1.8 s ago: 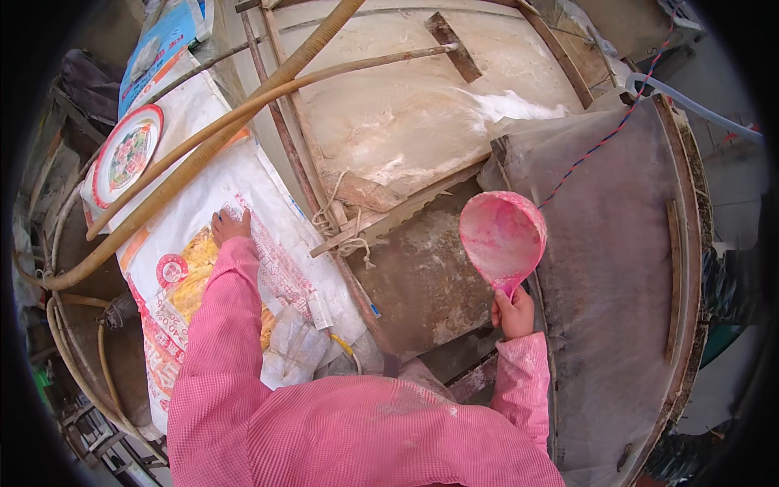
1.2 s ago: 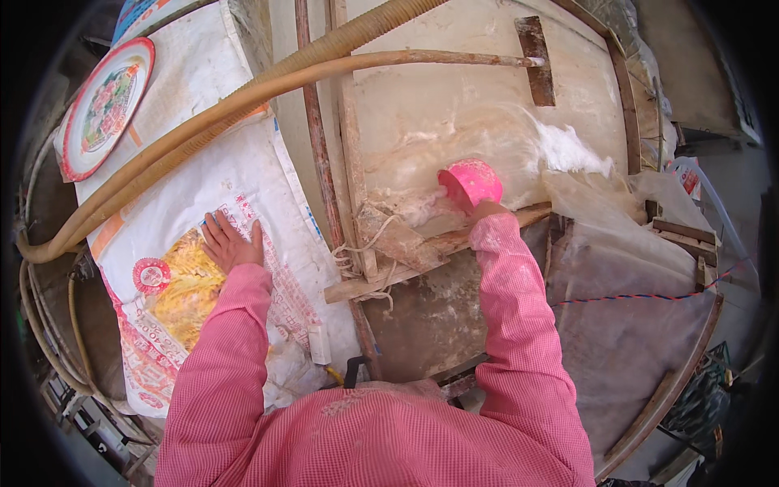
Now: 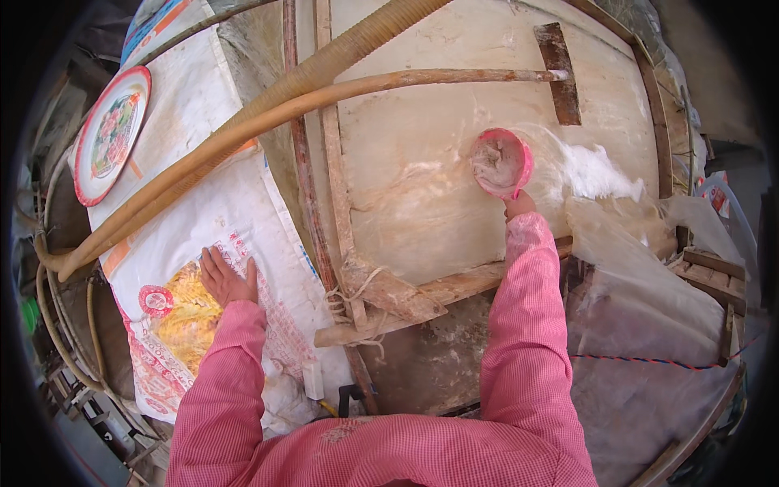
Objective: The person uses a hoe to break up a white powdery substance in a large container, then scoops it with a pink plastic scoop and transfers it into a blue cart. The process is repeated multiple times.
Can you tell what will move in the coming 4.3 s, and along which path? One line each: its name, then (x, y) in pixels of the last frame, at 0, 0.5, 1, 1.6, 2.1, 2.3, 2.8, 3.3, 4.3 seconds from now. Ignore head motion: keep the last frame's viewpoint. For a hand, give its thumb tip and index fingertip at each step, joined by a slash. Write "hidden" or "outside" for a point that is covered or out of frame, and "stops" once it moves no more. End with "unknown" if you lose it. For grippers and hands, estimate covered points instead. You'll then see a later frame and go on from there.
pink plastic scoop: (502, 163) (389, 192) (550, 446) outside outside outside outside outside (439, 252)
left hand: (249, 262)/(213, 248) (251, 256)/(215, 243) (244, 231)/(212, 219) (237, 279)/(240, 257) (275, 289)/(279, 263) (254, 290)/(261, 257) (247, 279)/(254, 257) (232, 322)/(240, 313) (149, 340)/(156, 323)
right hand: (502, 194)/(505, 193) (399, 231)/(402, 232) (506, 422)/(491, 421) outside outside outside outside outside (435, 228)/(424, 233)

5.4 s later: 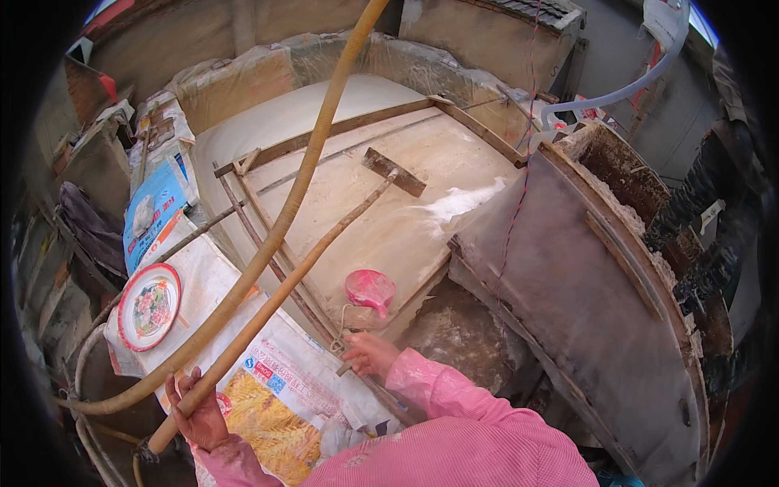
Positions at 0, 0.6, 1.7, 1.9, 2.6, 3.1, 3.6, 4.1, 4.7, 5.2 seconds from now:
long wooden-handled hoe: (292, 280) (372, 255) (345, 300) (362, 257) (308, 356) (327, 329) (333, 303) (338, 325) (326, 333) (329, 336)
left hand: (173, 410)/(170, 375) (321, 434)/(318, 419) outside (318, 428)/(307, 423) unknown
right hand: (354, 337)/(347, 342) (365, 250)/(363, 259) (331, 307)/(325, 314) (370, 233)/(363, 240) (292, 356)/(286, 365) (326, 314)/(319, 324) (328, 304)/(321, 311) (333, 321)/(326, 329) (319, 334)/(311, 342) (324, 330)/(318, 341)

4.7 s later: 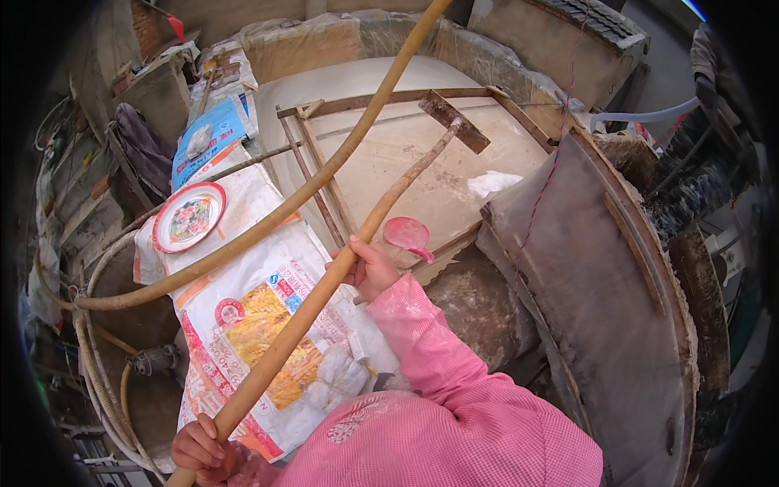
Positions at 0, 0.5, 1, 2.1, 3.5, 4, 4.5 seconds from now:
long wooden-handled hoe: (359, 240) (362, 248) (372, 242) (465, 186) (351, 246) (364, 268) (362, 276)
left hand: (205, 472)/(207, 469) (205, 439)/(216, 434) (183, 417)/(180, 411) (413, 227)/(401, 223) unknown
right hand: (353, 239)/(344, 247) (356, 247)/(347, 257) (355, 254)/(349, 261) (470, 189)/(467, 195) (336, 241)/(327, 261) (334, 280)/(329, 295) (346, 276)/(339, 285)

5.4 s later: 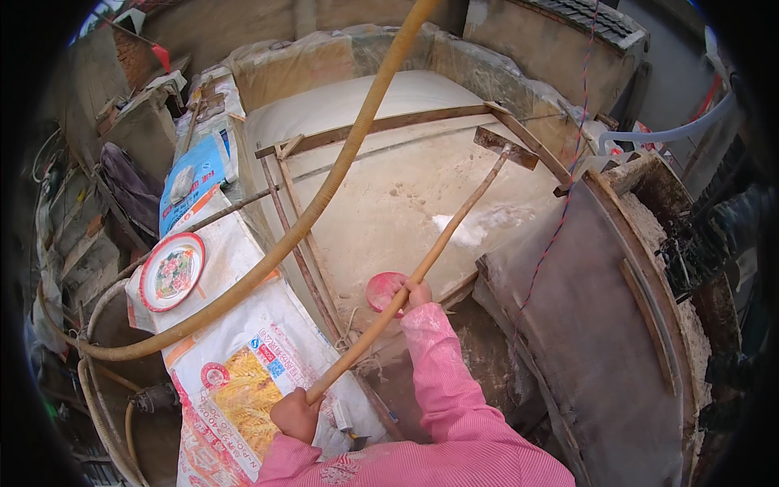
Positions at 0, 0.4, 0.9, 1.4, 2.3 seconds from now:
long wooden-handled hoe: (420, 273) (454, 224) (396, 292) (306, 365) (306, 349)
left hand: (322, 398)/(304, 403) (403, 293)/(390, 292) (312, 422)/(302, 411) outside outside
right hand: (404, 281)/(406, 277) (440, 230)/(452, 227) (365, 318)/(380, 320) (320, 340)/(310, 349) (318, 321)/(307, 332)

